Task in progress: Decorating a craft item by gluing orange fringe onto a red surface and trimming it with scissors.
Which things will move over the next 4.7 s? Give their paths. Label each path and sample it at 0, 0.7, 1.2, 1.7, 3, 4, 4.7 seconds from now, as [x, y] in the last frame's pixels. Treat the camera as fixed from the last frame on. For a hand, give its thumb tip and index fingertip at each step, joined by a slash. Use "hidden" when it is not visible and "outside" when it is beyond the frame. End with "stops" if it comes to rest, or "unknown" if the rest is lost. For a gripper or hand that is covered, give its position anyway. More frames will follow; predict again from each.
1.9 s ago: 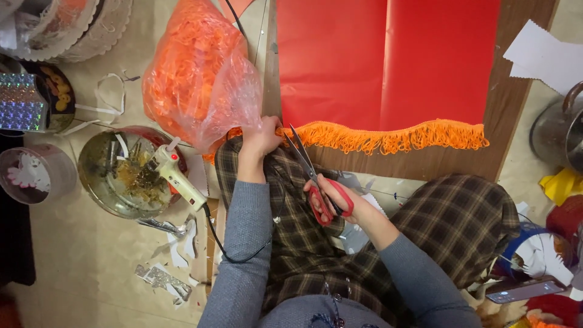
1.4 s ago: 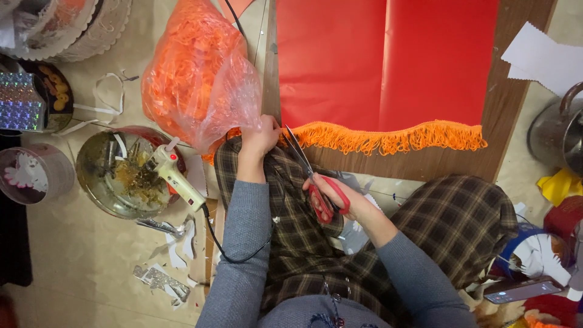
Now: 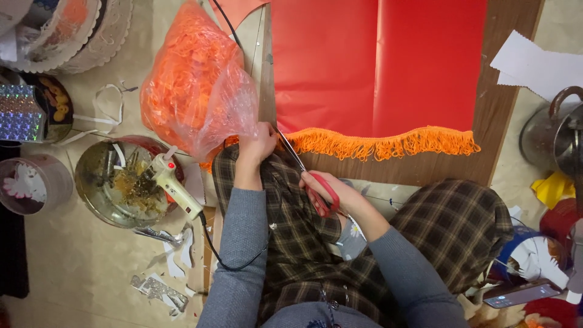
red-handled scissors: [307, 174] [317, 178] [315, 176] [314, 172] [294, 154] [329, 180] [349, 196]
loose orange fringe trim: [228, 144] [228, 145] [228, 145] [228, 143] [226, 142] [226, 132] [238, 134]
left hand: [275, 138]/[273, 139] [274, 136]/[274, 137] [274, 135]/[274, 137] [275, 136]/[275, 136] [274, 137]/[276, 137] [252, 117]/[250, 117] [260, 149]/[265, 136]
right hand: [305, 172]/[305, 186] [316, 177]/[320, 194] [313, 175]/[317, 192] [312, 171]/[318, 188] [287, 161]/[294, 168] [326, 187]/[330, 197] [349, 210]/[343, 209]

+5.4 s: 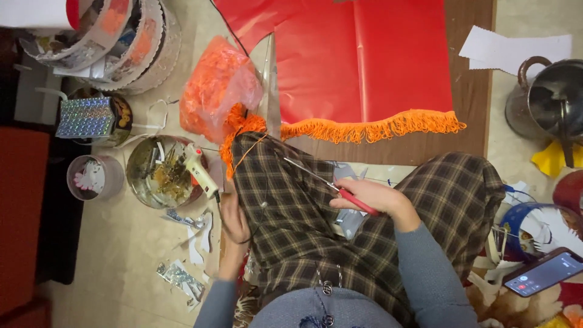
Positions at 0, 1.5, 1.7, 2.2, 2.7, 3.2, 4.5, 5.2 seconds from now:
red-handled scissors: [333, 186] [287, 161] [283, 167] [287, 158] [293, 154] [295, 146] [490, 127] [492, 131]
red sheet with orange fringe: [362, 66] [362, 66] [362, 66] [362, 66] [362, 66] [362, 66] [362, 79] [358, 70]
loose orange fringe trim: [240, 128] [245, 138] [241, 140] [239, 131] [239, 144] stops
left hand: [230, 201]/[236, 194] [271, 146]/[271, 150] [271, 152]/[269, 148] [259, 138]/[259, 144] [276, 132]/[277, 138] [287, 136]/[288, 140] [316, 134]/[319, 119] [312, 129]/[318, 117]
right hand: [333, 204]/[335, 192] [291, 151]/[292, 179] [285, 156]/[286, 180] [294, 147]/[292, 172] [309, 144]/[284, 162] [302, 133]/[285, 150] [469, 136]/[500, 128] [407, 143]/[404, 129]

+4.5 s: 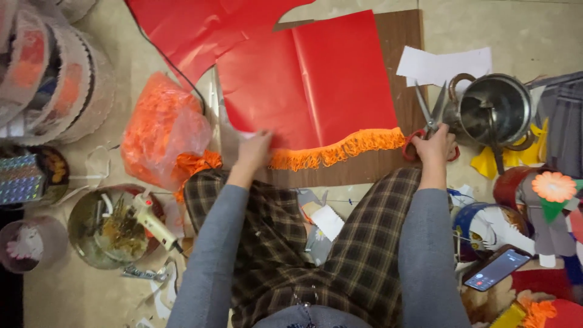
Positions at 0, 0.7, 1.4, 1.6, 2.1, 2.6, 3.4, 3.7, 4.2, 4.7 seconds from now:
cream hot glue gun: [146, 216] [146, 216] [146, 216] [146, 216] [146, 216] [145, 227] [216, 240] [335, 179] [372, 173] [362, 169]
red sheet with orange fringe: [307, 91] [300, 84] [305, 87] [305, 88] [295, 105] [295, 105] [295, 105] [295, 105] [299, 79] [299, 85]
left hand: [271, 150]/[272, 134] [263, 147]/[267, 135] [303, 167]/[303, 149] [292, 157]/[292, 149] [161, 220]/[157, 219] [172, 227]/[168, 226] [235, 285]/[222, 261] [284, 248]/[291, 247] [303, 156]/[301, 148] [304, 157]/[303, 153]
right hand: [414, 134]/[439, 124] [359, 149]/[354, 136] [332, 155]/[325, 145] [333, 150]/[336, 148] [260, 220]/[261, 213] [243, 281]/[242, 274] [189, 278]/[173, 230] [319, 191]/[317, 174] [360, 182]/[352, 178] [347, 183]/[345, 179]

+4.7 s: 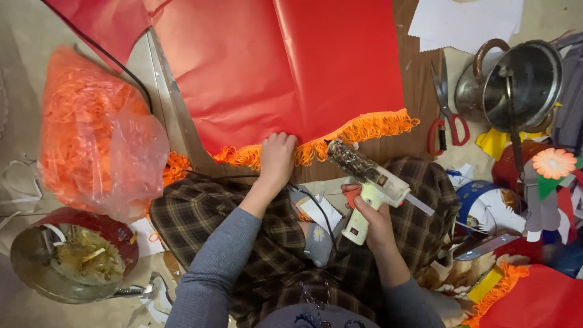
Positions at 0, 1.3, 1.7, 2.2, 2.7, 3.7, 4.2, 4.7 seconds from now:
cream hot glue gun: [374, 184] [338, 174] [348, 174] [357, 175] [370, 173] [401, 174] [408, 177] [406, 178]
left hand: [295, 151]/[293, 146] [288, 170]/[290, 150] [288, 171]/[291, 150] [289, 171]/[291, 150] [290, 170]/[290, 150] [290, 166]/[294, 148] [311, 158]/[321, 139] [324, 151]/[333, 132]
right hand: [354, 196]/[349, 186] [322, 192]/[324, 201] [333, 193]/[332, 204] [334, 186]/[331, 190] [347, 186]/[347, 190] [388, 183]/[374, 173] [395, 193]/[378, 180] [394, 197]/[376, 185]

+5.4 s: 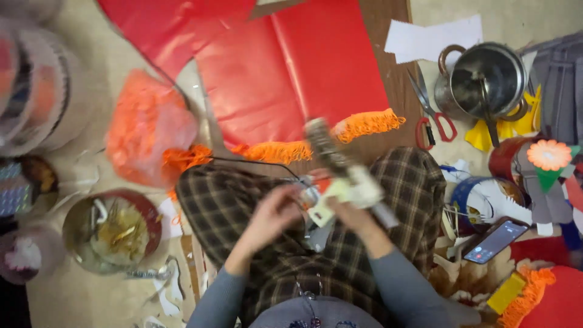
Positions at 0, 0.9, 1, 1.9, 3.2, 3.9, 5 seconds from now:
cream hot glue gun: [344, 180] [95, 269] [97, 268] [93, 260] stops
red sheet with orange fringe: [293, 82] [293, 82] [293, 82] [285, 76] [303, 54] [540, 227] outside
left hand: [304, 214]/[300, 189] [123, 265]/[116, 267] [107, 270]/[123, 273] [227, 115]/[217, 117] [163, 153]/[150, 145] [390, 198]/[396, 188] outside
right hand: [314, 191]/[322, 175] [298, 206]/[298, 192] [322, 161]/[321, 155] [369, 83]/[382, 81] [467, 119]/[490, 103] outside outside

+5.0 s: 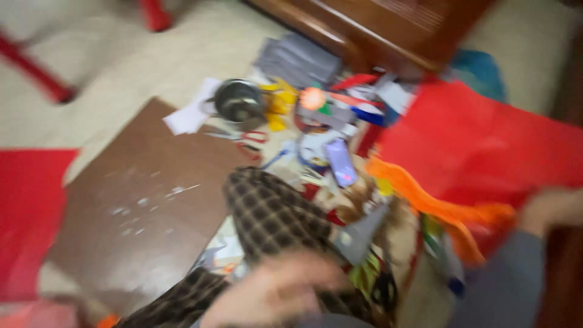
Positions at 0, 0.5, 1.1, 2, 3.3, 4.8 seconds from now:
red sheet with orange fringe: [478, 155] [405, 157] hidden hidden hidden hidden
plain red sheet with wavy edge: [29, 214] [29, 214] [29, 214] [20, 200] [101, 172] [89, 208]
loose orange fringe trim: [67, 320] [67, 320] [67, 320] [67, 320] [67, 320] outside
right hand: [554, 192]/[576, 195] [321, 147]/[316, 141] [202, 243]/[199, 242] [187, 237]/[190, 236] [179, 205]/[169, 194] [192, 254]/[187, 244]

